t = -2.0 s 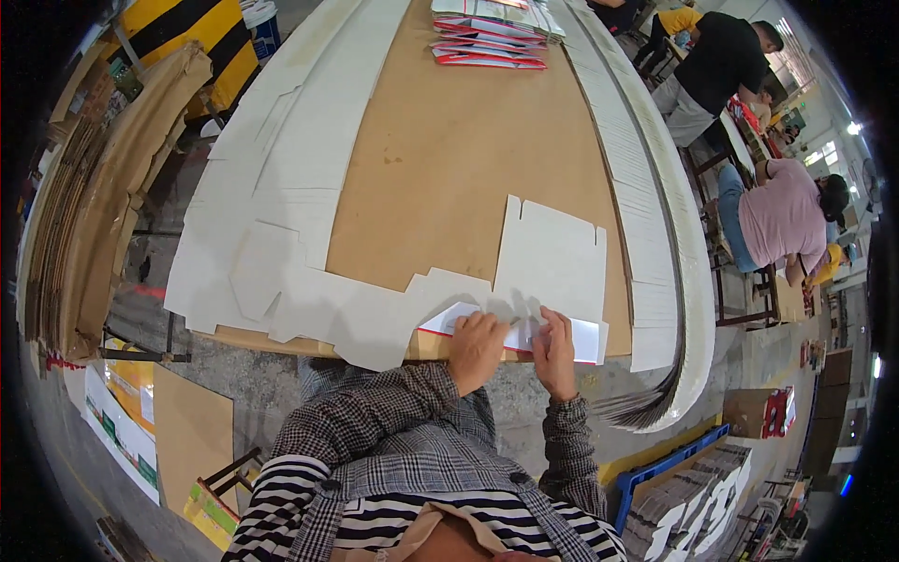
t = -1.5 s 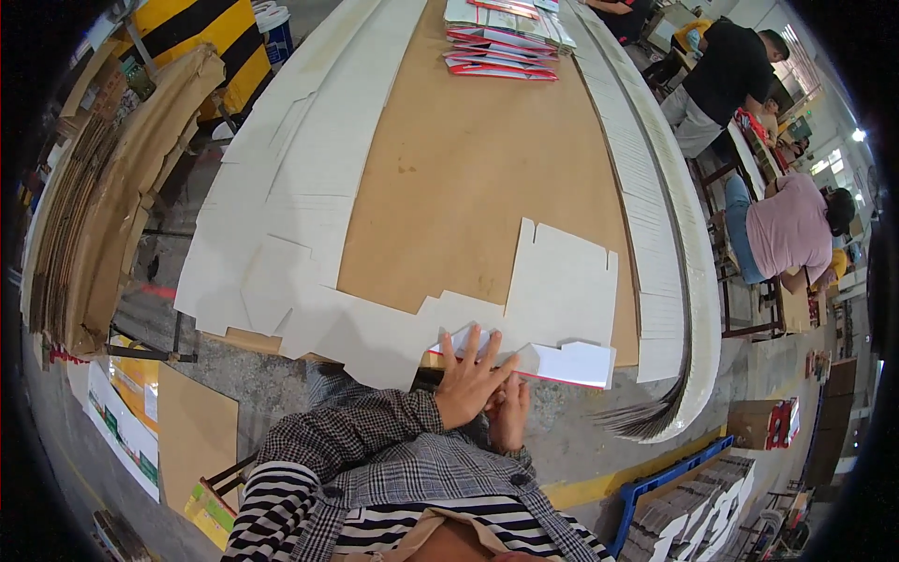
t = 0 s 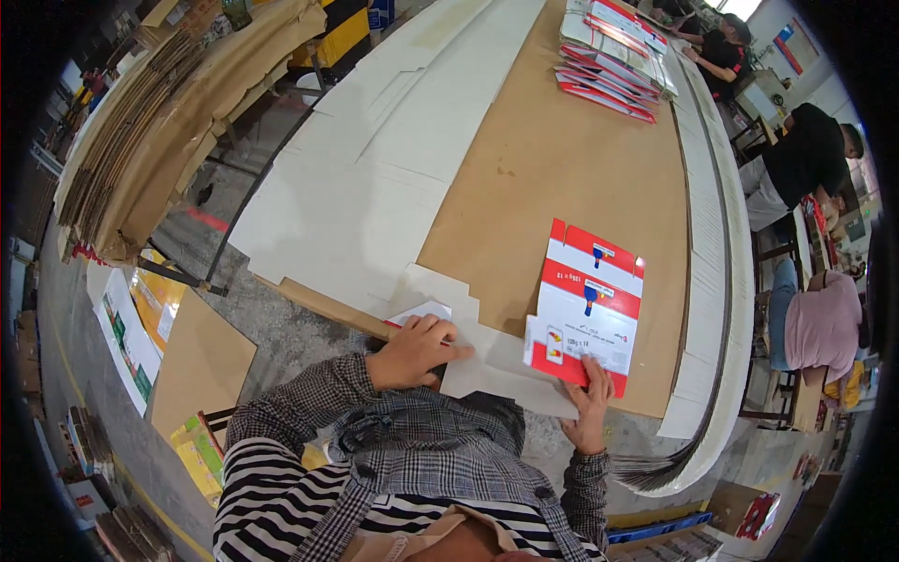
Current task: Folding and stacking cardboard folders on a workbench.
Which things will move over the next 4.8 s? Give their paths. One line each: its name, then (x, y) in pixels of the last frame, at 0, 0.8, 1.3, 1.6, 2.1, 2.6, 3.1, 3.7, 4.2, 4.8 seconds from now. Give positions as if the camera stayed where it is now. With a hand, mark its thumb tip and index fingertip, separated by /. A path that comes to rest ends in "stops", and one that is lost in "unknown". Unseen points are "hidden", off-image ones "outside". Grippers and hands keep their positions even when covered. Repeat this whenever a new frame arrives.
red and white cardboard folder: (562, 326) (568, 321) (577, 322) (584, 322) (584, 324) (581, 327) (594, 334) (591, 164) (591, 96) (591, 96)
red and white cardboard folder: hidden hidden hidden hidden hidden hidden hidden hidden (341, 247) (351, 226)
left hand: (445, 369)/(462, 356) (460, 392)/(467, 376) (488, 374)/(479, 357) (492, 373)/(484, 359) (494, 369)/(499, 355) (520, 350)/(515, 336) (548, 355)/(540, 343) (457, 352)/(458, 349) (465, 348)/(465, 348) (244, 238)/(227, 242)
right hand: (562, 404)/(565, 377) (556, 383)/(564, 375) (561, 393)/(564, 383) (565, 392)/(569, 387) (545, 393)/(555, 415) (549, 396)/(557, 414) (540, 420)/(531, 414) (646, 219)/(640, 215) (595, 127)/(587, 134) (568, 321)/(563, 320)

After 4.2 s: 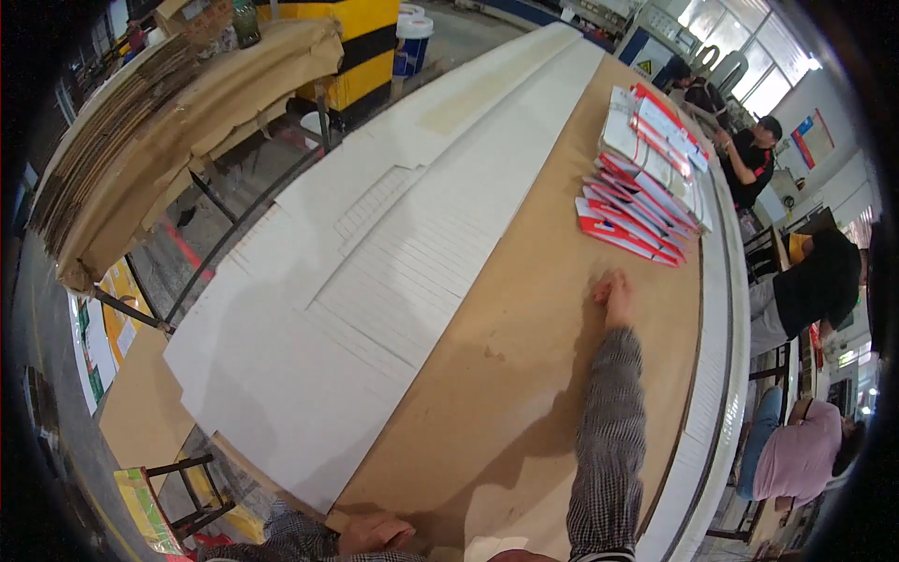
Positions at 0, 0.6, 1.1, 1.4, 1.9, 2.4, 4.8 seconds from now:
red and white cardboard folder: (288, 393) (310, 344) (374, 475) (470, 522) (506, 526) (508, 528) (532, 539)
left hand: (407, 535)/(408, 535) (190, 337)/(174, 332) outside outside (442, 549)/(450, 537) outside/(489, 558) (436, 559)/(441, 547)
right hand: (621, 273)/(609, 277) (526, 521)/(522, 517) outside outside outside outside/(520, 559) outside/(523, 560)

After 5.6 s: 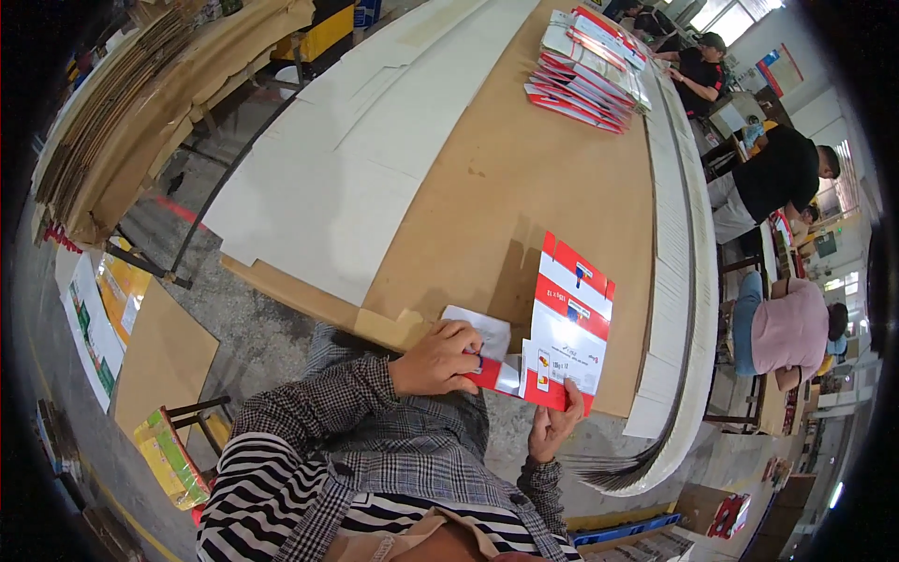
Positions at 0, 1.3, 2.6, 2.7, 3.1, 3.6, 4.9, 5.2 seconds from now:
red and white cardboard folder: (556, 334) (557, 328) (578, 115) (572, 114) (572, 114) hidden hidden hidden
red and white cardboard folder: hidden hidden hidden hidden (313, 214) (328, 204) (533, 331) (532, 333)
left hand: (474, 391)/(464, 370) (503, 337)/(492, 332) (427, 332)/(423, 328) (426, 329)/(422, 325) (351, 276)/(346, 259) (219, 208)/(205, 215) (492, 339)/(491, 321) (525, 370)/(528, 355)
right hand: (537, 405)/(542, 400) (521, 403)/(528, 419) (584, 125)/(574, 136) (573, 140)/(566, 144) (520, 296)/(513, 298) (524, 309)/(519, 305) (594, 395)/(608, 394) (558, 382)/(563, 374)

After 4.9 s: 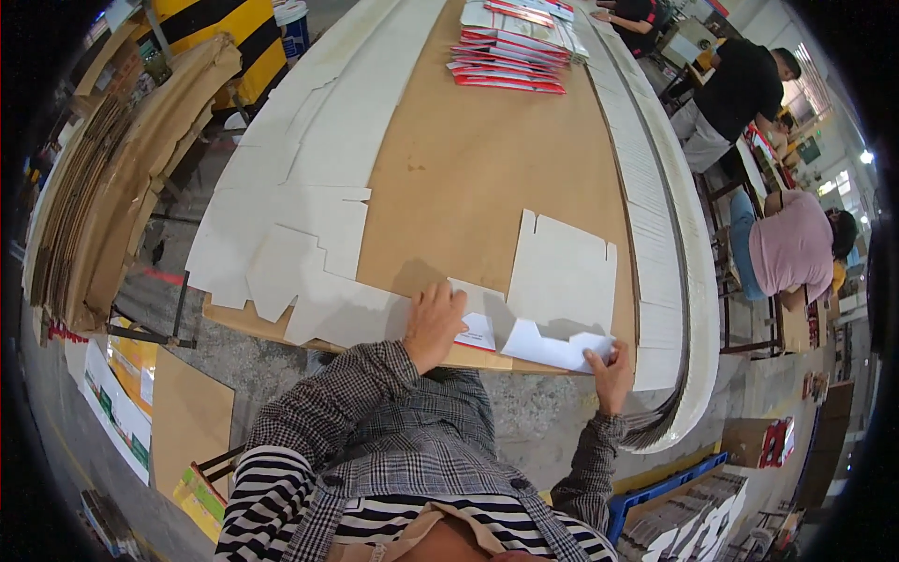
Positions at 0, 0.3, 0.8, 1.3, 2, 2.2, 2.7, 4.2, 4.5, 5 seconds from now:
red and white cardboard folder: (508, 306) (508, 308) (506, 318) (468, 280) (502, 306) (500, 305) (514, 295) (518, 292) (521, 296) (521, 287)
left hand: (466, 324)/(460, 306) (510, 347)/(509, 331) (497, 380)/(513, 355) (483, 405)/(489, 383) (365, 343)/(373, 325) (375, 332)/(375, 302) (429, 333)/(419, 325) (447, 356)/(448, 342) (449, 357)/(450, 345) (462, 337)/(460, 323)
right hand: (592, 357)/(606, 352) (550, 352)/(552, 342) (509, 381)/(507, 377) (506, 361)/(513, 349) (543, 389)/(515, 367) (541, 389)/(517, 362) (533, 346)/(541, 339) (522, 361)/(536, 375) (514, 373)/(532, 389) (514, 367)/(533, 381)

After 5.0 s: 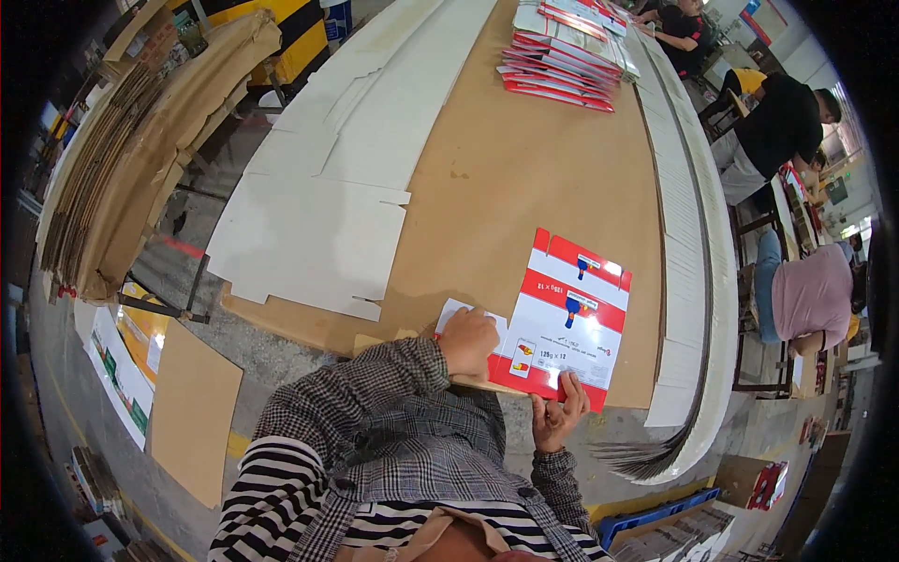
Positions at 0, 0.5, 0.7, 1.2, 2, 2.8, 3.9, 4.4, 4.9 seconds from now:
red and white cardboard folder: (556, 326) (572, 356) (562, 298) (585, 128) (552, 94) hidden hidden hidden hidden
red and white cardboard folder: (305, 256) (305, 256) (305, 256) (305, 256) (305, 256) (388, 282) (531, 343) (527, 349) (485, 305)
left hand: (485, 361)/(485, 347) (524, 385)/(509, 364) (501, 380)/(503, 369) (415, 358)/(406, 358) (315, 296)/(307, 288) (406, 371)/(403, 354) (526, 384)/(526, 364) (512, 405)/(530, 383) (492, 427)/(502, 396)
right hand: (533, 395)/(549, 411) (532, 412)/(545, 396) (570, 381)/(576, 363) (613, 151)/(609, 155) (520, 316)/(513, 317) (447, 372)/(440, 344) (569, 390)/(575, 384) (530, 413)/(527, 407) (517, 384)/(523, 380)

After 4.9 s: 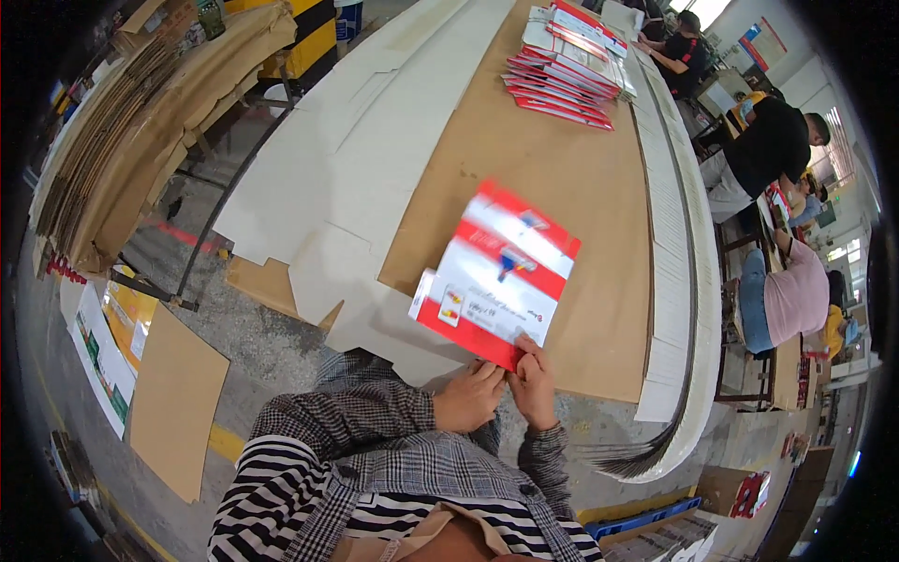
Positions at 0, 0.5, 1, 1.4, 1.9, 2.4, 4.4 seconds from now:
red and white cardboard folder: (492, 288) (533, 316) (535, 318) (540, 323) (546, 343) (548, 316) (552, 323)
left hand: (491, 410)/(502, 380) (392, 349)/(401, 333) (403, 358)/(413, 324) (409, 324)/(409, 302) (455, 352)/(453, 334) (445, 391)/(449, 367) (483, 359)/(482, 347)
right hand: (515, 369)/(522, 365) (568, 397)/(565, 385) (555, 396)/(540, 377) (553, 407)/(545, 379) (560, 368)/(573, 354) (540, 379)/(550, 368) (528, 392)/(541, 411)

